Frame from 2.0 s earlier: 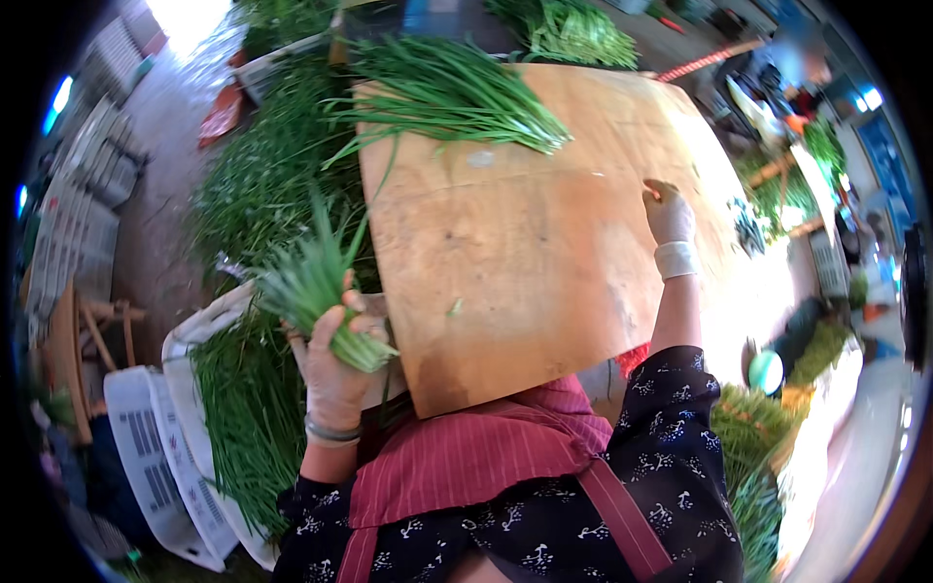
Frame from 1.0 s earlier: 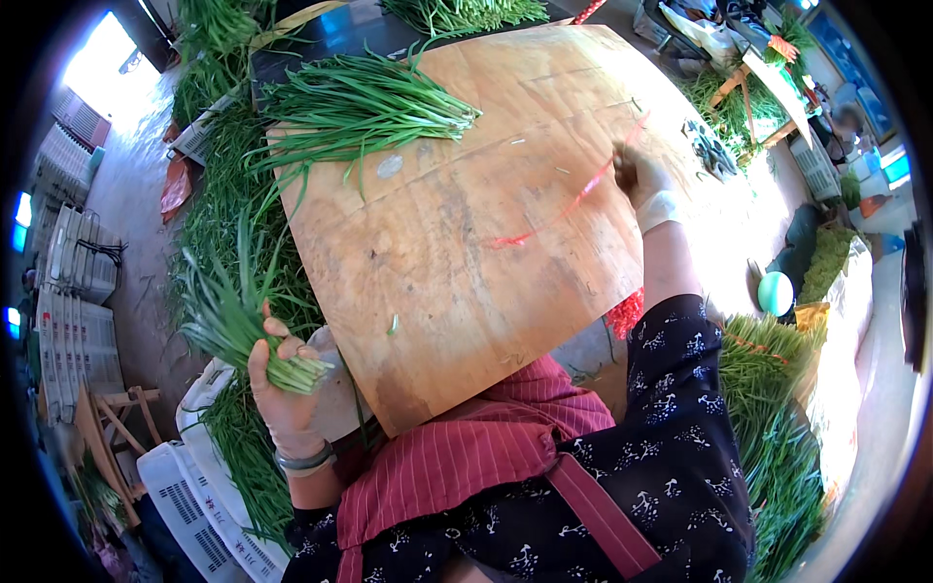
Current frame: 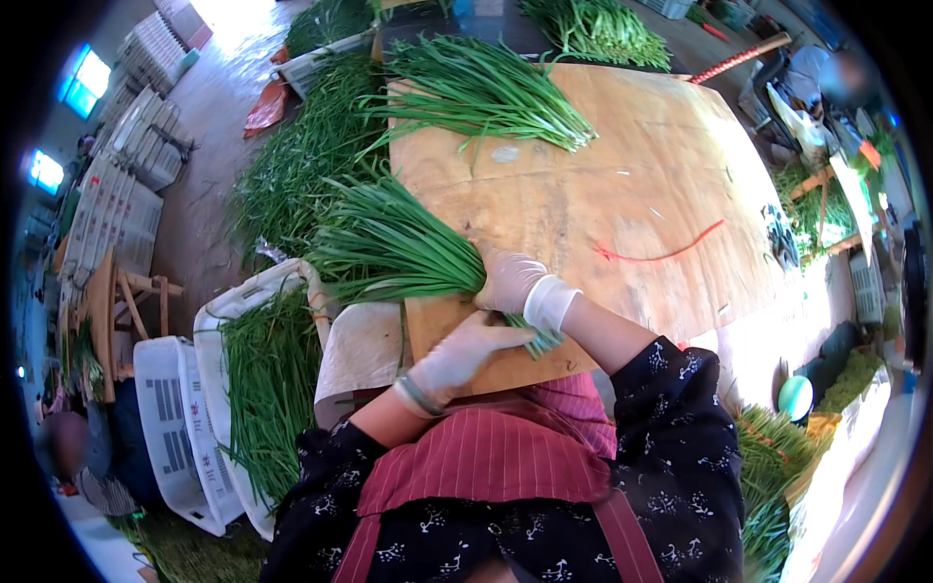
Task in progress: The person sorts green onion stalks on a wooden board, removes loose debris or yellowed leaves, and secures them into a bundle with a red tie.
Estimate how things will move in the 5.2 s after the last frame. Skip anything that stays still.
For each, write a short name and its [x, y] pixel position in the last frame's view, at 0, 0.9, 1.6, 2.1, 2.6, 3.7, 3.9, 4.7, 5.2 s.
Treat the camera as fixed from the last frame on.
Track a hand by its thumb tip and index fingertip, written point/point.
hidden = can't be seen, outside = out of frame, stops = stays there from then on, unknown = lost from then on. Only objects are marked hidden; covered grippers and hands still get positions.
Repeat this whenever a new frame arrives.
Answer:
slim bunch of green onion stalks: [430, 259] [642, 183] [663, 191] stops
thick bunch of green onion stalks: [488, 98] [488, 98] [488, 98] [428, 114] [424, 219] [391, 223] [363, 159] [477, 73] [422, 54]
left hand: [523, 332]/[535, 320] [602, 298]/[615, 239] [413, 204]/[393, 178] [381, 172]/[407, 170] [373, 189]/[392, 190] [374, 189]/[387, 185] [386, 156]/[390, 141] [531, 100]/[459, 30] [461, 63]/[461, 28]
right hand: [476, 303]/[476, 244] [670, 259]/[695, 219] [607, 109]/[619, 100] [440, 132]/[463, 108] [414, 169]/[439, 149] [377, 236]/[400, 194] [374, 206]/[385, 150] [442, 124]/[453, 83] [445, 159]/[467, 35]

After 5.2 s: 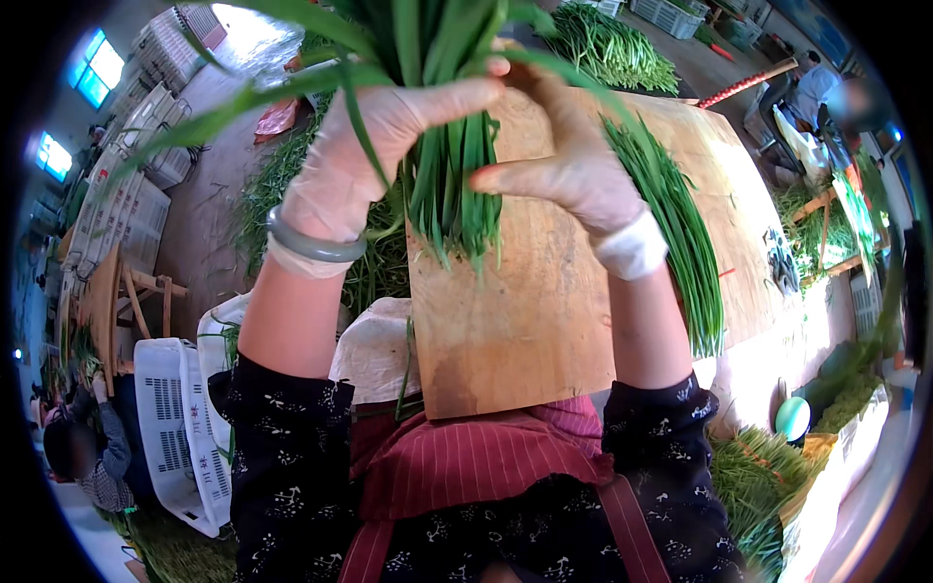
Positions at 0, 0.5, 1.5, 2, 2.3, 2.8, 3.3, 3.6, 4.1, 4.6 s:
thick bunch of green onion stalks: [445, 87] [360, 132] [306, 277] [265, 300] [265, 313] [265, 347] [241, 361] [224, 361] [217, 357] [219, 350]
left hand: [483, 99]/[483, 63] [338, 88]/[347, 83] [223, 299]/[232, 276] [196, 325]/[202, 316] [194, 333]/[198, 317] [195, 364]/[200, 353] [182, 394]/[180, 388] [176, 396]/[177, 388] [171, 402]/[164, 389] [174, 391]/[169, 376]
right hand: [463, 192]/[486, 67] [395, 200]/[418, 113] [363, 335]/[350, 309] [528, 235]/[517, 240] [359, 268]/[357, 246] [296, 282]/[289, 259] [396, 78]/[376, 92] [315, 230]/[330, 213] [305, 174]/[297, 181] [243, 325]/[230, 299]

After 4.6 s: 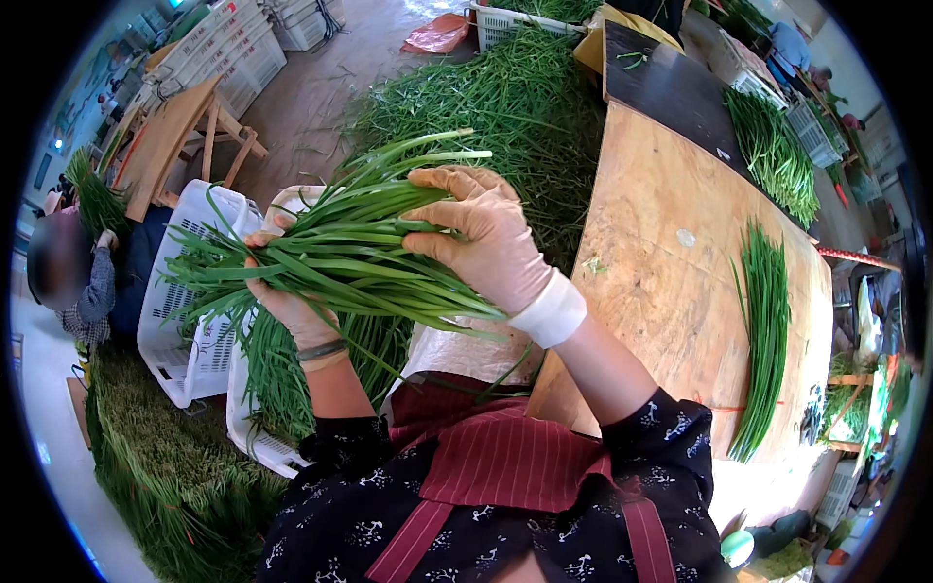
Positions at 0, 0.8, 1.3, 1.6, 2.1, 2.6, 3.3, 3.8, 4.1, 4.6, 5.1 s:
thick bunch of green onion stalks: [350, 248] [379, 238] [375, 233] [386, 228] [387, 218] [380, 222] [379, 218] [388, 210] [390, 216] [380, 227] [367, 228]
left hand: [250, 262]/[251, 242] [277, 246]/[283, 233] [286, 242]/[295, 222] [289, 238]/[302, 212] [289, 234]/[306, 222] [287, 233]/[302, 219] [289, 235]/[304, 220] [287, 237]/[301, 224] [288, 235]/[302, 223] [286, 248]/[298, 237] [276, 261]/[288, 246]
right hand: [419, 241]/[417, 204] [642, 167]/[633, 160] [465, 248]/[474, 217] [483, 169]/[472, 186] [670, 129]/[662, 131] [519, 211]/[524, 203] [465, 199]/[471, 208] [460, 210]/[461, 206] [481, 220]/[471, 236] [680, 187]/[665, 199] [462, 194]/[456, 173]

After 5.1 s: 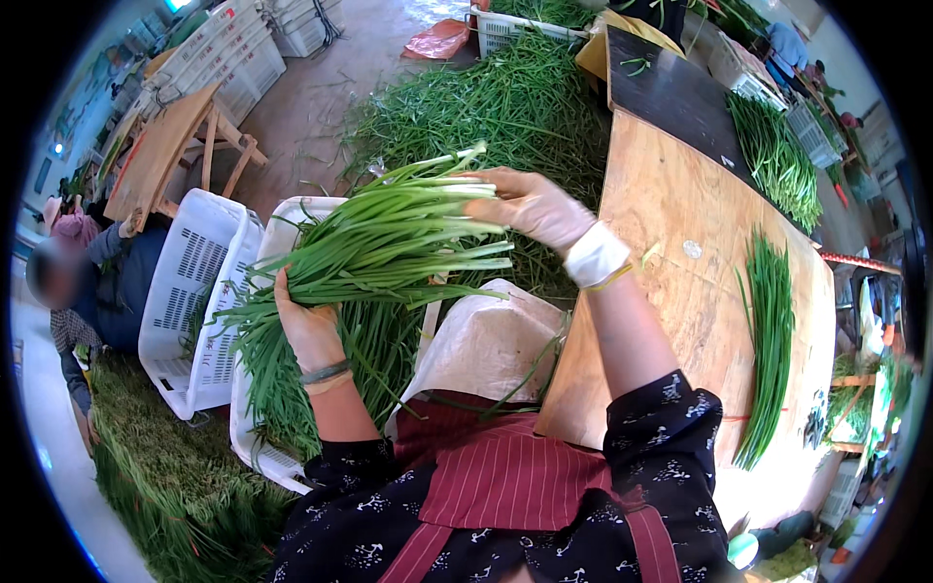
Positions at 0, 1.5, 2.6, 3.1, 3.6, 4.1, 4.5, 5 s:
thick bunch of green onion stalks: [372, 243] [353, 247] [375, 182] [389, 177] [417, 188] [389, 189] [397, 211] [411, 239]
left hand: [279, 278]/[291, 262] [256, 289]/[266, 270] [287, 232]/[302, 216] [292, 230]/[307, 211] [307, 224]/[326, 206] [300, 243]/[316, 225] stops
right hand: [471, 212]/[463, 189] [694, 183]/[685, 182] [491, 229]/[486, 222] [504, 231]/[507, 219] [416, 318]/[423, 305] [601, 254]/[608, 216] [582, 214]/[590, 176] [518, 241]/[509, 215]

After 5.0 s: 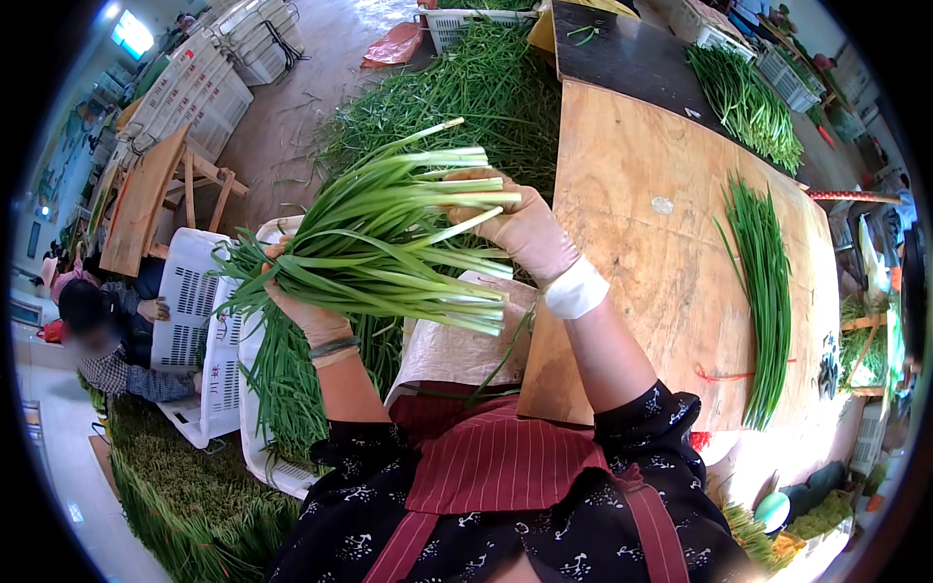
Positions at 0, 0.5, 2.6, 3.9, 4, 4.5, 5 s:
thick bunch of green onion stalks: [367, 240] [367, 241] [502, 131] [545, 176] [550, 168] [578, 114] [618, 173]
left hand: [270, 264]/[277, 247] [265, 272]/[270, 260] [369, 125]/[386, 104] [499, 141]/[529, 130] [472, 146]/[495, 137] [449, 176]/[456, 168] [627, 268]/[639, 275]
right hand: [454, 223]/[443, 199] [489, 218]/[503, 221] [607, 271]/[607, 246] [633, 271]/[660, 228] [652, 247]/[672, 204] [675, 147]/[669, 117] [656, 259]/[645, 265]

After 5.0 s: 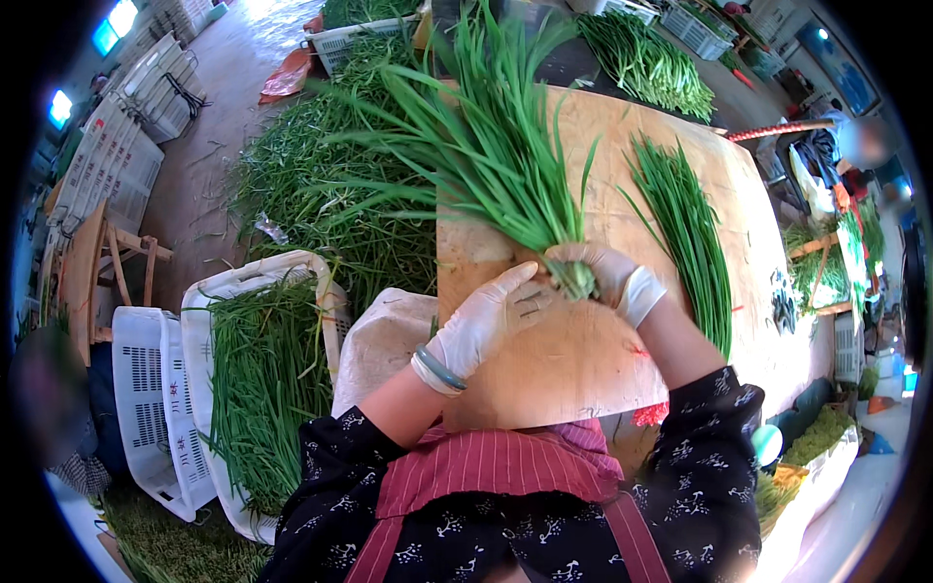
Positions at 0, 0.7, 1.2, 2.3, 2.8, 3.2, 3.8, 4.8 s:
thick bunch of green onion stalks: [496, 168] [509, 229] [502, 230] [522, 238] [528, 234] [525, 237] [492, 234] [483, 268]
left hand: [520, 265]/[538, 267] [556, 317]/[570, 315] [565, 312]/[576, 307] [564, 319]/[579, 320] [559, 303]/[573, 319] [533, 268]/[546, 263] [519, 248]/[536, 250] [479, 245]/[499, 253]
right hand: [553, 247]/[544, 255] [568, 302]/[550, 330] [517, 297]/[537, 264] [593, 294]/[568, 315] [583, 325]/[563, 318] [574, 327]/[544, 324] [592, 317]/[587, 276] [475, 309]/[503, 278]

